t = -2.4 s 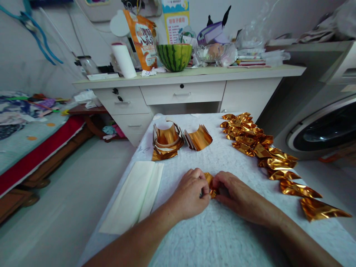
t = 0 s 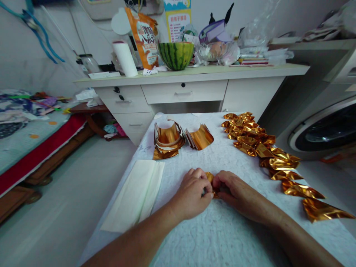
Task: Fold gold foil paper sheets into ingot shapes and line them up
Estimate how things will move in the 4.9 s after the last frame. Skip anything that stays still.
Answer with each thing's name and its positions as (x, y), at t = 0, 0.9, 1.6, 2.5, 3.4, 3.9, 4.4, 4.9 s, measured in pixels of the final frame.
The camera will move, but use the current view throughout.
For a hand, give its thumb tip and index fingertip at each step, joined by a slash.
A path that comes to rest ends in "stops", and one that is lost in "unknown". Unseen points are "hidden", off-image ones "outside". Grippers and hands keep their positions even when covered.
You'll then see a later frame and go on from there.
left hand: (209, 194)/(210, 197) (208, 193)/(210, 195) (205, 194)/(210, 192) (206, 194)/(209, 192) (204, 191)/(209, 192) (204, 191)/(209, 192) (205, 186)/(207, 185) (197, 177)/(204, 178)
right hand: (217, 192)/(215, 192) (219, 192)/(216, 192) (219, 193)/(215, 192) (216, 194)/(215, 191) (215, 191)/(210, 183) (228, 197)/(216, 191) (215, 196)/(212, 196) (218, 191)/(215, 194)

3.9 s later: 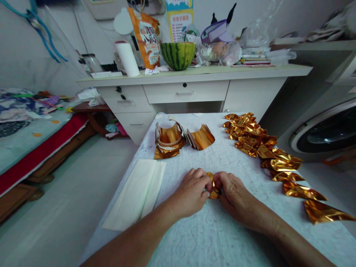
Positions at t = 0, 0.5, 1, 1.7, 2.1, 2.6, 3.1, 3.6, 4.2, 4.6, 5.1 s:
left hand: (205, 191)/(210, 192) (206, 186)/(208, 185) (198, 177)/(205, 178) (200, 182)/(206, 184) (201, 182)/(206, 183) (199, 188)/(209, 183) (207, 186)/(208, 187) (207, 187)/(209, 189) (206, 187)/(209, 192) (206, 187)/(212, 193) (210, 189)/(213, 192)
right hand: (229, 197)/(216, 191) (216, 196)/(213, 197) (219, 191)/(216, 194) (221, 191)/(220, 194) (221, 192)/(218, 195) (225, 186)/(221, 191) (227, 186)/(223, 190) (226, 185)/(221, 190) (226, 186)/(220, 190) (224, 185)/(217, 190) (220, 186)/(217, 192)

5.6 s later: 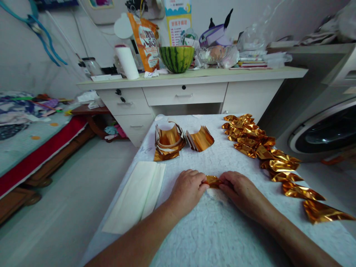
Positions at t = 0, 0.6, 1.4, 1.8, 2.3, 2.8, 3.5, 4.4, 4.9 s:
left hand: (207, 185)/(205, 187) (205, 183)/(204, 181) (202, 183)/(202, 185) (201, 181)/(205, 183) (207, 190)/(209, 188) (207, 185)/(208, 187) (203, 183)/(209, 185) (196, 185)/(206, 181) (194, 184)/(206, 182)
right hand: (221, 184)/(221, 189) (222, 182)/(220, 183) (222, 181)/(220, 184) (222, 181)/(221, 184) (220, 182)/(218, 186) (216, 183)/(218, 185) (214, 183)/(217, 184) (227, 182)/(225, 172) (232, 181)/(229, 173)

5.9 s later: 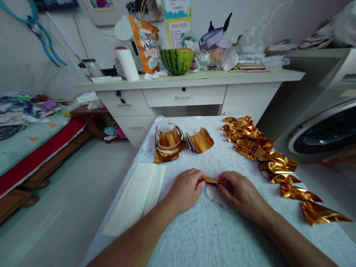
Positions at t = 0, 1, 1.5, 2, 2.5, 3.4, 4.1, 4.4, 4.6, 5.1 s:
gold foil paper piece: (211, 181) (211, 182) (210, 181) (211, 182) (210, 183) (218, 184) (218, 188) stops
left hand: (202, 183)/(206, 183) (201, 180)/(208, 180) (201, 179)/(206, 178) (201, 180)/(207, 179) (198, 185)/(205, 184) (210, 184)/(211, 183) (211, 190)/(209, 188) (212, 192)/(209, 189) (213, 194)/(210, 190) (212, 190)/(207, 189)
right hand: (222, 186)/(220, 187) (222, 181)/(222, 186) (220, 181)/(219, 185) (220, 182)/(217, 180) (225, 187)/(215, 181) (229, 186)/(225, 183) (230, 193)/(226, 188) (228, 194)/(227, 190) (228, 194)/(229, 191) (227, 189)/(226, 188)

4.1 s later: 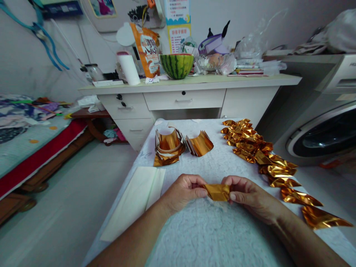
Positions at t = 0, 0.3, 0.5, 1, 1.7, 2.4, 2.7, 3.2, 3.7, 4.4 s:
gold foil paper piece: (218, 192) (218, 194) (218, 195) (217, 193) (216, 182) (215, 185) (213, 185) stops
left hand: (211, 194)/(209, 192) (212, 196)/(209, 193) (213, 198)/(210, 194) (212, 194)/(207, 193) (203, 189)/(208, 192) (204, 188)/(207, 179) (202, 186)/(207, 181) stops
right hand: (230, 197)/(226, 192) (228, 198)/(227, 194) (228, 198)/(229, 195) (227, 193)/(226, 192) (227, 184)/(222, 176) (222, 181)/(223, 184) (221, 184)/(221, 188) (219, 185)/(216, 187) (220, 186)/(214, 187) (220, 184)/(218, 188)

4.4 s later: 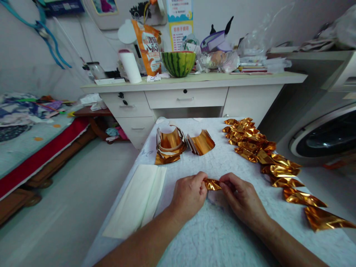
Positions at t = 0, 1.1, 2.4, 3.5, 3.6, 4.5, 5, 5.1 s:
gold foil paper piece: (212, 184) (213, 184) (213, 184) (219, 187) (220, 187) (218, 189) (219, 190) (221, 194)
left hand: (201, 183)/(208, 181) (204, 180)/(211, 177) (204, 181)/(210, 179) (210, 186)/(210, 185) (210, 186)/(210, 185) (212, 185)/(208, 184) (215, 191)/(209, 188) (216, 196)/(210, 192)
right hand: (221, 183)/(219, 187) (222, 183)/(219, 186) (221, 184)/(218, 187) (228, 184)/(227, 185) (229, 185)/(228, 186) (227, 190)/(226, 191) (228, 190)/(229, 190) (228, 190)/(229, 190)

